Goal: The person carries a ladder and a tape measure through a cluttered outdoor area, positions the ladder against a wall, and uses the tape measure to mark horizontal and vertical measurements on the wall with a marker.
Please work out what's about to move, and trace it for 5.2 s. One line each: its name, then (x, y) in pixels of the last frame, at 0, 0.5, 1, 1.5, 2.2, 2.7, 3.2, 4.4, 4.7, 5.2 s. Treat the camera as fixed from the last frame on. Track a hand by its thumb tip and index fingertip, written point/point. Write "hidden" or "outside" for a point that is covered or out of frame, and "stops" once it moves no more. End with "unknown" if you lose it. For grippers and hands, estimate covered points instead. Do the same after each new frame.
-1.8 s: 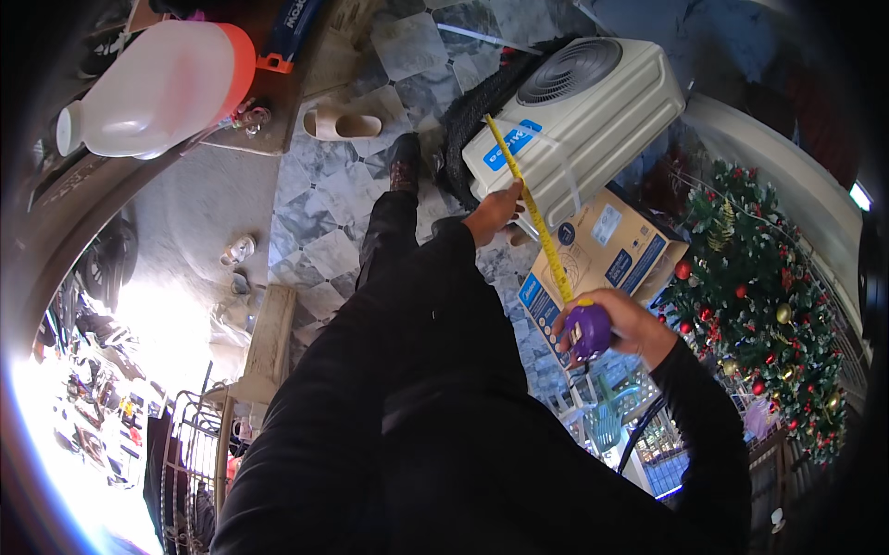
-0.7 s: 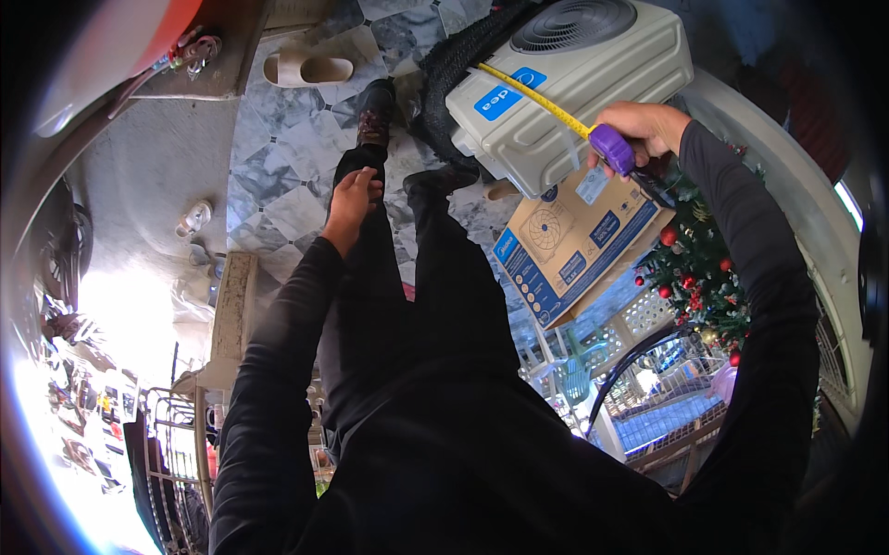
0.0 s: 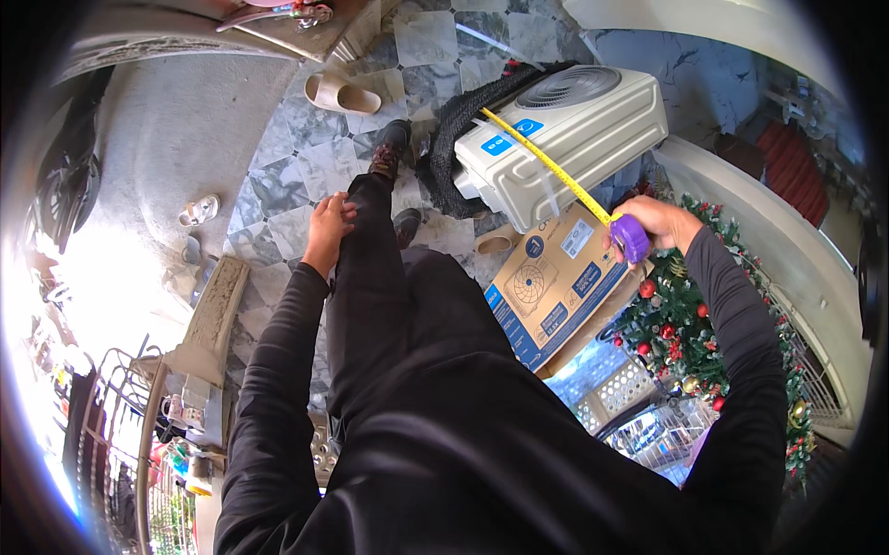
purple tape measure: (629, 237) (575, 358) (481, 367) (315, 362) (313, 407) (260, 349) (108, 307) hidden hidden hidden
blue and orange spirit level: outside outside outside outside outside outside hidden hidden (40, 358) hidden
left hand: (338, 194)/(348, 196) (375, 268)/(379, 259) (458, 360)/(455, 322) (294, 331)/(334, 315) (291, 398)/(298, 393) (239, 338)/(248, 333) (97, 304)/(97, 285) (31, 313)/(36, 299) (44, 347)/(48, 337) (37, 346)/(41, 339)
right hand: (611, 220)/(606, 243) (580, 337)/(561, 339) (518, 340)/(471, 324) (309, 355)/(309, 291) outside outside (253, 126)/(270, 121) (29, 310)/(34, 311) (44, 336)/(47, 333) (40, 348)/(40, 339)

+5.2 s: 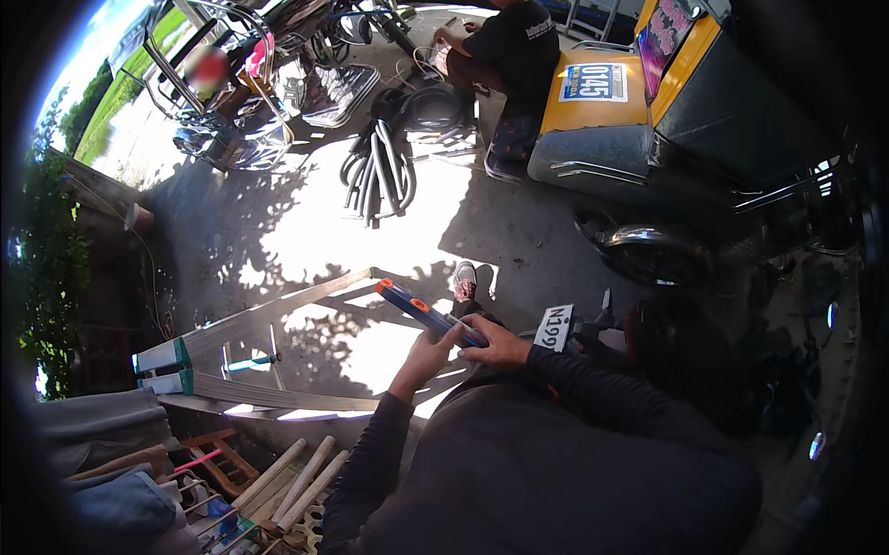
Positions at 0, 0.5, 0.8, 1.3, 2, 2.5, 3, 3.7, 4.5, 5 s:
purple tape measure: hidden hidden hidden hidden hidden hidden hidden (314, 118) (334, 108) (340, 33)
blue and orange spirit level: (465, 334) (459, 115) (471, 103) (459, 80) (376, 40) (377, 40) (402, 21) (427, 14) (442, 5) (460, 28)
left hand: (459, 324)/(461, 334) (361, 183)/(362, 197) (341, 222)/(343, 230) (339, 192)/(346, 200) (322, 185)/(334, 193) (310, 207)/(318, 212) (328, 117)/(337, 125) (320, 110)/(324, 115) (341, 99)/(345, 106) (346, 30)/(342, 33)
right hand: (460, 352)/(458, 322) (473, 165)/(482, 159) (490, 143)/(504, 142) (478, 121)/(493, 122) (391, 88)/(383, 99) (388, 89)/(384, 99) (413, 71)/(410, 81) (435, 59)/(441, 60) (452, 41)/(461, 44) (469, 58)/(479, 62)

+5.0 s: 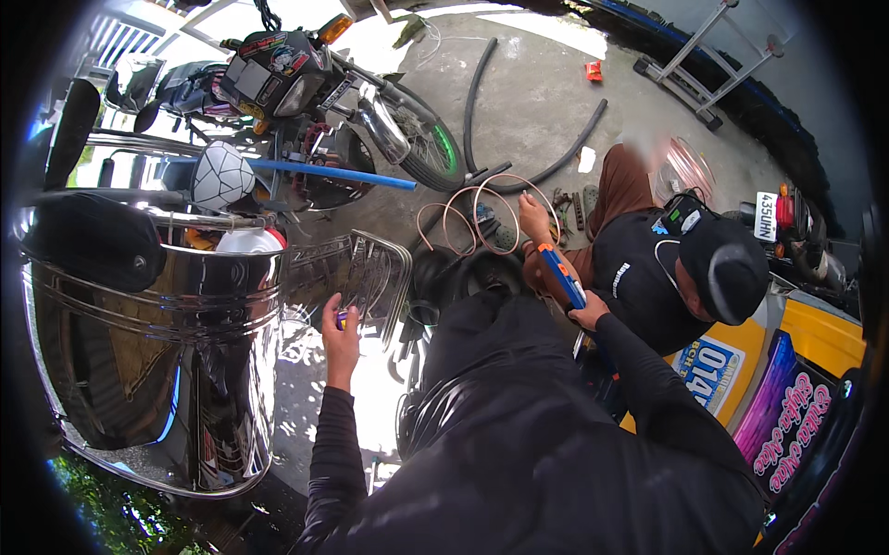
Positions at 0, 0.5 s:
left hand: (350, 311)/(341, 300) (313, 296)/(296, 291)

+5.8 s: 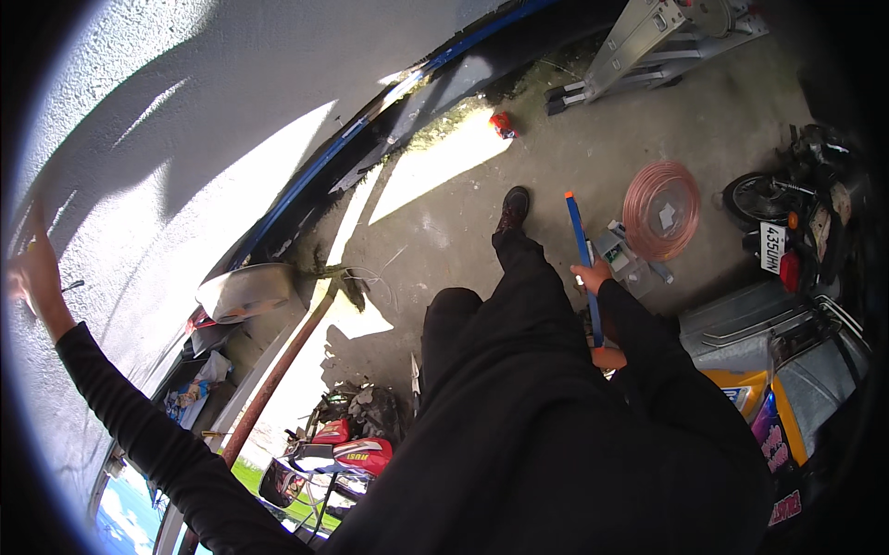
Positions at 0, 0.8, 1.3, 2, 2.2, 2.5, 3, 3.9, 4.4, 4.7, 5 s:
purple tape measure: hidden hidden (353, 74) hidden hidden hidden hidden (766, 102) (784, 112) (817, 93) hidden
blue and orange spirit level: (585, 266) (601, 258) (725, 197) (774, 176) (795, 143) hidden hidden hidden hidden hidden hidden
aluminium folding ladder with red latches: (660, 49) (660, 49) (660, 49) (660, 49) hidden hidden hidden (814, 224) (809, 237) (833, 228) (847, 194)
right hand: (572, 266)/(581, 269) (590, 257)/(596, 257) (710, 217)/(723, 205) (757, 184)/(763, 183) (786, 146)/(788, 147) unknown

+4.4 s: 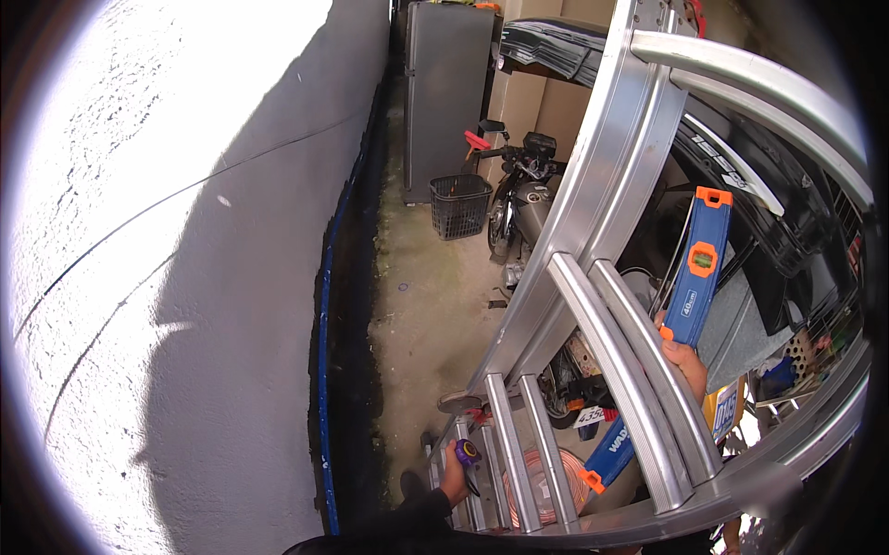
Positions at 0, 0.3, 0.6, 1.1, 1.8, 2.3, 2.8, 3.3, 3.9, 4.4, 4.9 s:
purple tape measure: (467, 452) (449, 395) (439, 314) (416, 169) (388, 122) (390, 112) (399, 121) (411, 131) (415, 136) (405, 139) (395, 125)
blue and orange spirit level: (671, 347) (661, 243) (668, 186) (548, 109) (456, 74) (445, 74) (444, 82) (451, 87) (452, 84) (440, 81) (435, 113)
aluminium folding ladder with red latches: (590, 388) (587, 366) (556, 333) (502, 215) (455, 156) (443, 143) (443, 148) (465, 150) (468, 145) (445, 126) (433, 120)
left hand: (452, 439)/(475, 446) (433, 381)/(456, 389) (421, 298)/(445, 305) (402, 158)/(419, 165) (379, 114)/(391, 120) (383, 105)/(392, 110) (393, 115)/(400, 120) (405, 126)/(412, 129) (408, 131)/(416, 134) (401, 131)/(405, 139) (391, 119)/(395, 126)
right hand: (673, 349)/(655, 325) (667, 233)/(648, 220) (674, 158)/(643, 143) (565, 76)/(570, 86) (462, 53)/(467, 59) (447, 69)/(451, 65) (447, 77)/(445, 74) (445, 88)/(454, 85) (444, 92)/(448, 88) (432, 86)/(437, 85) (428, 83)/(434, 83)

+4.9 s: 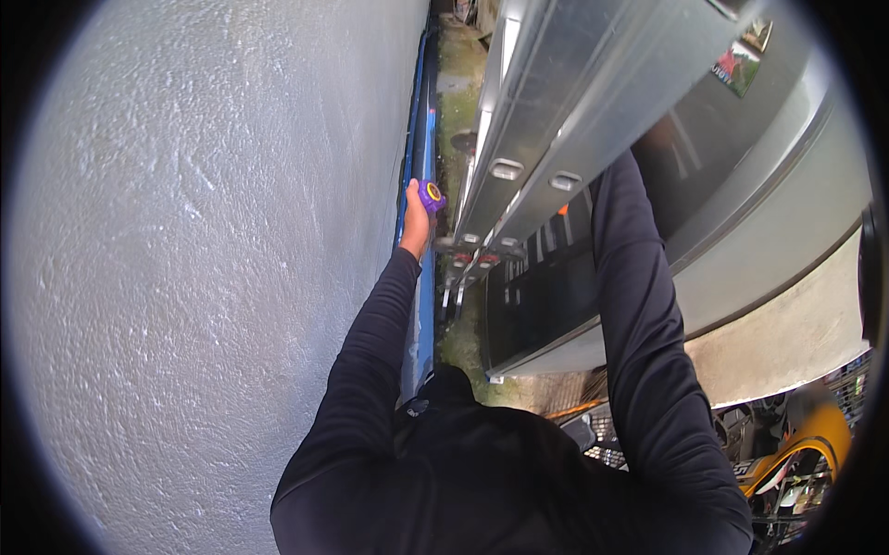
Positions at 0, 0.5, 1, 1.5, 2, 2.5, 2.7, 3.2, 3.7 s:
purple tape measure: (431, 196) (449, 172) (465, 183) (468, 161) (460, 184) (468, 188) (469, 195) (473, 164) (472, 102)
blue and orange spirit level: (565, 210) (540, 138) (529, 50) (526, 36) (535, 51) (535, 61) (533, 59) (534, 32) (537, 16)
aluminium folding ladder with red latches: (542, 160) (513, 95) (522, 84) (523, 83) (531, 110) (528, 118) (527, 120) (523, 106) (513, 70)
left hand: (414, 182)/(433, 189) (433, 157)/(455, 173) (448, 172)/(469, 178) (459, 144)/(475, 165) (449, 168)/(469, 188) (461, 172)/(470, 189) (461, 181)/(474, 192) (460, 155)/(477, 165) (463, 93)/(476, 101)
right hand: (552, 76)/(570, 79) (521, 50)/(535, 55) (517, 49)/(520, 57) (520, 43)/(517, 52) (520, 55)/(524, 65) (523, 56)/(526, 58) (523, 55)/(526, 53) (531, 24)/(529, 20) (535, 12)/(532, 9)

